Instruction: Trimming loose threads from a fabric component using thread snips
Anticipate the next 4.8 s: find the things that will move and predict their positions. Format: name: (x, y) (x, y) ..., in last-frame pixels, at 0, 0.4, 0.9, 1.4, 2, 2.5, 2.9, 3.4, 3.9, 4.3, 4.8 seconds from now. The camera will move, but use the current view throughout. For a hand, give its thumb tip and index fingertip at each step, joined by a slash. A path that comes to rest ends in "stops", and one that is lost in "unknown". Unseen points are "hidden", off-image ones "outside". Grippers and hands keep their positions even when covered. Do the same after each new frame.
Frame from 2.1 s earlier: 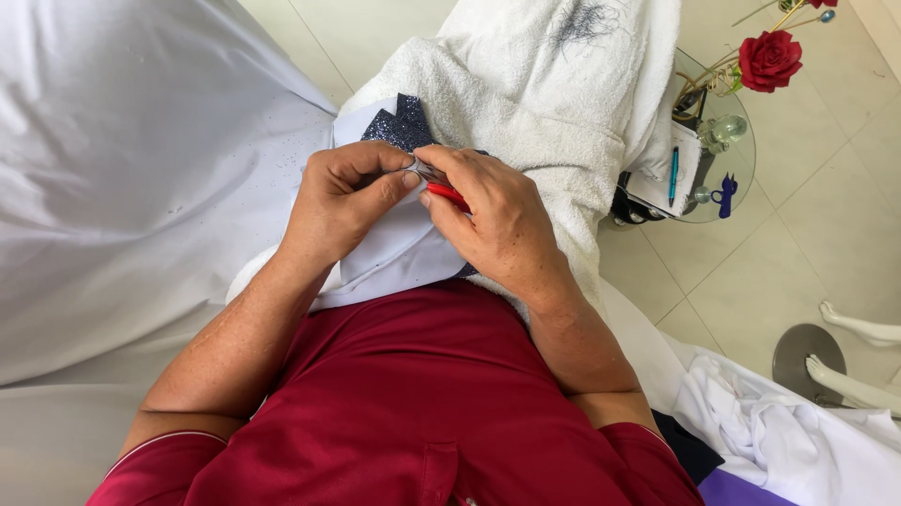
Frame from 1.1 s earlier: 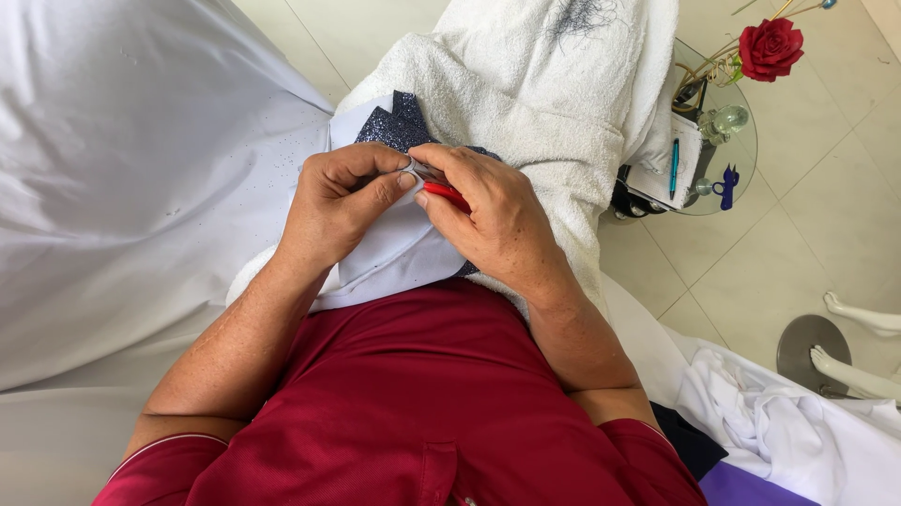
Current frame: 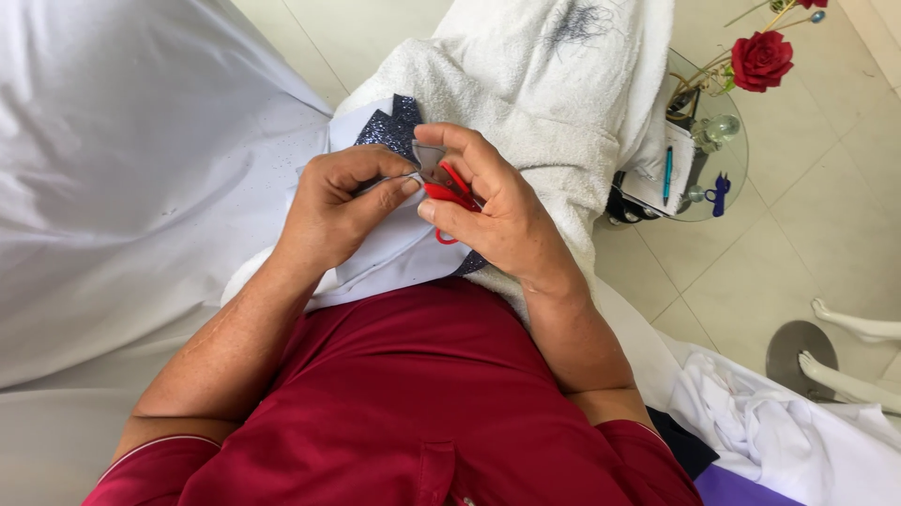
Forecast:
red thread snips: (449, 191) (456, 195) (506, 201) (476, 149) (457, 148) (446, 176) (442, 172) stops
pale grey and glittery navy fabric piece: (396, 232) (403, 233) (421, 226) (414, 221) (400, 222) stops
left hand: (412, 184)/(418, 188) (418, 182)/(423, 183) (425, 183)/(431, 186) (402, 176)/(419, 166) (403, 162)/(410, 156) (399, 161)/(406, 145) (403, 164)/(411, 149) stops
right hand: (424, 210)/(420, 137) (432, 218)/(430, 128) (484, 228)/(476, 122) (446, 155)/(447, 92) (428, 154)/(431, 98) (432, 178)/(432, 147) (426, 178)/(432, 152) (431, 177)/(431, 151) (431, 168)/(428, 150) (427, 174)/(423, 148) (425, 176)/(422, 149)

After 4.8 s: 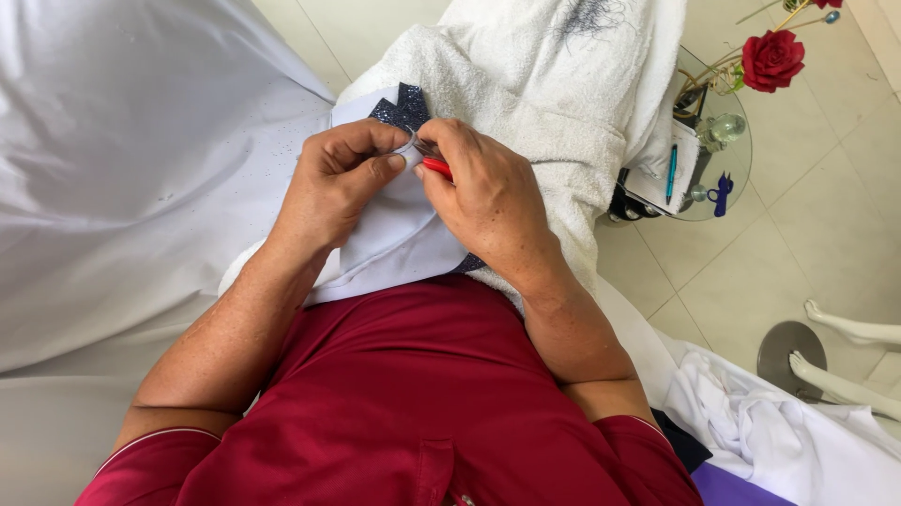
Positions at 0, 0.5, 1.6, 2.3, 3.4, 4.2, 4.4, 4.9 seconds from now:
red thread snips: (436, 166) (445, 170) (442, 170) (433, 161) (440, 171) (619, 62) (639, 50) (426, 171)
pale grey and glittery navy fabric piece: (396, 219) (400, 221) (396, 221) (394, 218) (402, 223) (442, 214) (422, 214) (386, 222)
left hand: (405, 158)/(412, 146) (409, 162)/(417, 148) (403, 160)/(416, 147) (398, 158)/(404, 143) (419, 171)/(422, 171) (418, 164)/(423, 155) (402, 157)/(404, 147) (396, 146)/(394, 138)
right hand: (424, 167)/(421, 139) (425, 172)/(428, 142) (422, 167)/(419, 142) (411, 171)/(414, 116) (433, 159)/(418, 156) unknown

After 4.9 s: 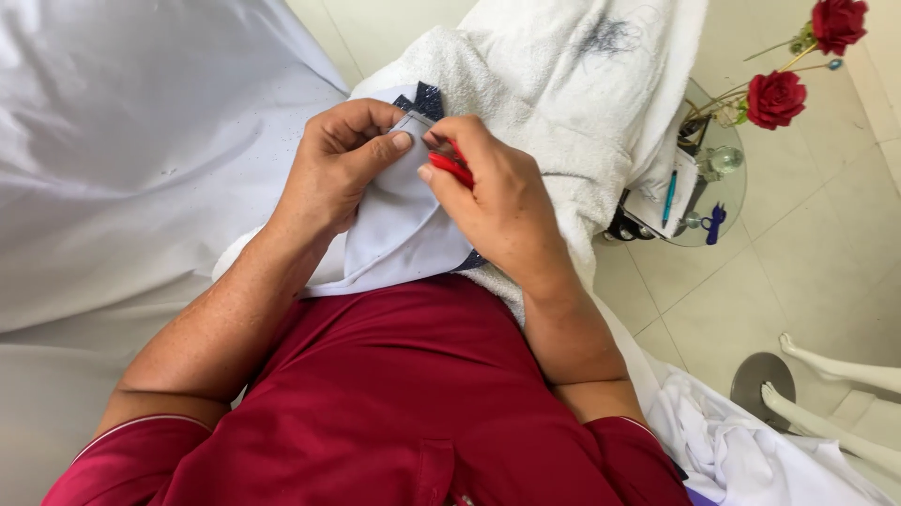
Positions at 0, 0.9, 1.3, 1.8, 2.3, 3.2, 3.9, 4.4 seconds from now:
left hand: (420, 137)/(417, 129) (433, 142)/(440, 134) stops
right hand: (432, 168)/(433, 133) (446, 153)/(446, 135) (444, 153)/(446, 133) stops

